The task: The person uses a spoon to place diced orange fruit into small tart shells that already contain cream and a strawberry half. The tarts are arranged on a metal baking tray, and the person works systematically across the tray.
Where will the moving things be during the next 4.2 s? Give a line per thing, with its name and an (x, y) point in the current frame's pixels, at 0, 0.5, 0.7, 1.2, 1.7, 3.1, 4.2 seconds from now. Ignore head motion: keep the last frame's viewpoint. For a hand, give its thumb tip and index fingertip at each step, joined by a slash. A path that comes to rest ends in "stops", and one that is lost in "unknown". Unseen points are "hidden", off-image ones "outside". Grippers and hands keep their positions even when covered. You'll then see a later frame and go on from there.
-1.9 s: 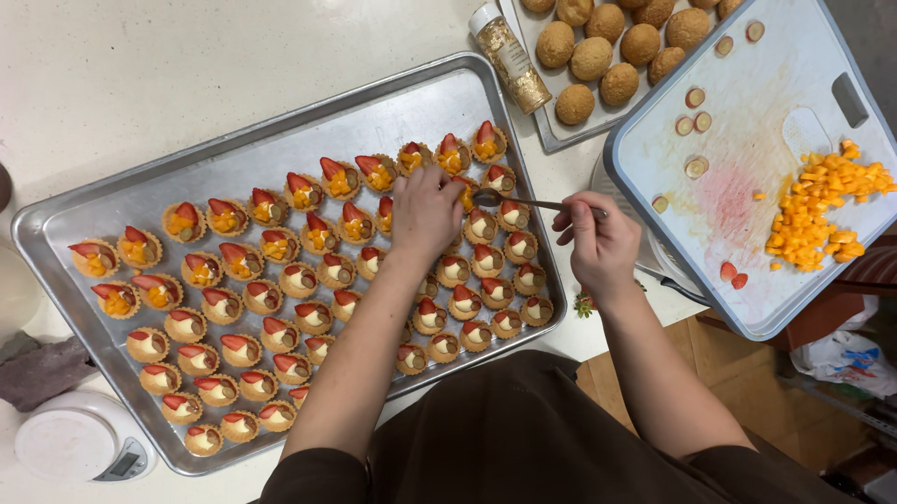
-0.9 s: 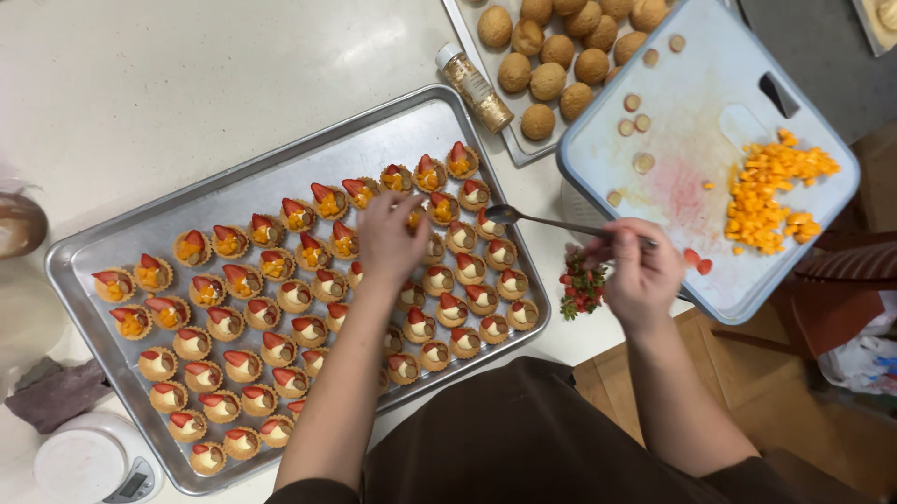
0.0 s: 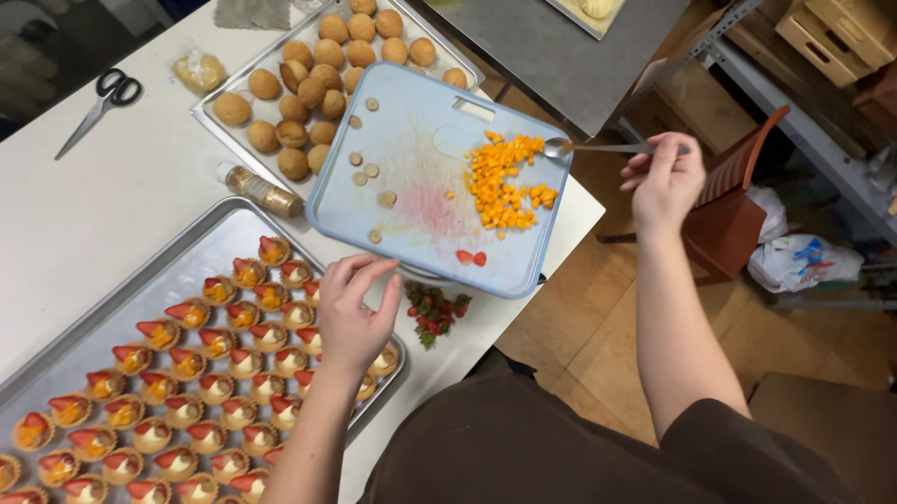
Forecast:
long metal spoon: (614, 148) (629, 155) (629, 154) (443, 247) (398, 263) (382, 258) (381, 257)
spoonful of diced orange fruit: (534, 146) (547, 151) (539, 150) (363, 266) (334, 254) (330, 249) (327, 250)
left hand: (396, 279)/(391, 265) (398, 267)/(394, 254) (400, 267)/(396, 255) (301, 310)/(297, 299) (319, 274)/(315, 260) (316, 263)/(315, 254) (304, 273)/(304, 258)
right hand: (670, 135)/(652, 142) (691, 140)/(668, 150) (702, 137)/(676, 147) (509, 221)/(491, 228) (435, 260)/(426, 261) (410, 258)/(407, 255) (413, 258)/(410, 257)

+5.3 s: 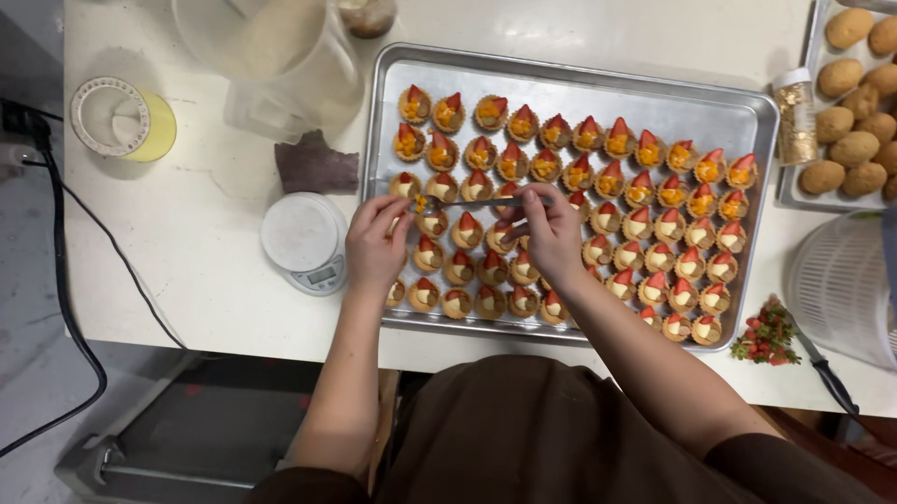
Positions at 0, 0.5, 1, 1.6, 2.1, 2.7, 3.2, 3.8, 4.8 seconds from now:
long metal spoon: (484, 203) (466, 191) (480, 193) (492, 195) (543, 204) outside outside outside (541, 259)
spoonful of diced orange fruit: (419, 204) (416, 190) (410, 192) (405, 195) (406, 189) hidden hidden hidden (431, 208)
spoonful of diced orange fruit: hidden hidden hidden hidden hidden hidden outside outside (464, 266)
left hand: (409, 215)/(405, 200) (413, 200)/(415, 190) (408, 198)/(411, 189) (402, 197)/(401, 184) (396, 200)/(402, 190) (688, 289)/(707, 280) (838, 330)/(854, 322) (829, 321)/(841, 312) (423, 234)/(428, 218)
right hand: (531, 195)/(517, 194) (498, 187)/(489, 185) (516, 191)/(507, 188) (535, 193)/(524, 191) (598, 207)/(584, 203) outside outside outside (612, 245)/(592, 251)

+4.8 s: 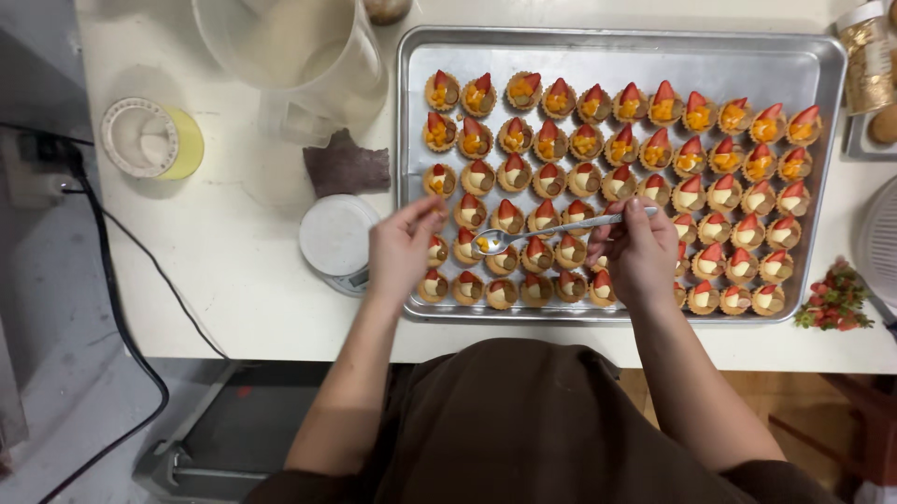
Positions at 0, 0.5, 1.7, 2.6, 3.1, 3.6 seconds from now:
long metal spoon: (563, 227) (591, 230) (590, 227) (590, 227) (591, 228) (567, 197)
spoonful of diced orange fruit: (484, 244) (510, 240) (505, 235) (506, 238) (508, 237) hidden
left hand: (437, 215)/(441, 197) (438, 181)/(439, 165) (435, 183)/(434, 171) (427, 191)/(439, 177) (428, 189)/(440, 178) (487, 204)/(489, 189)
right hand: (639, 202)/(618, 211) (671, 212)/(649, 218) (673, 207)/(650, 214) (672, 210)/(649, 217) (674, 209)/(651, 215) (622, 189)/(605, 191)

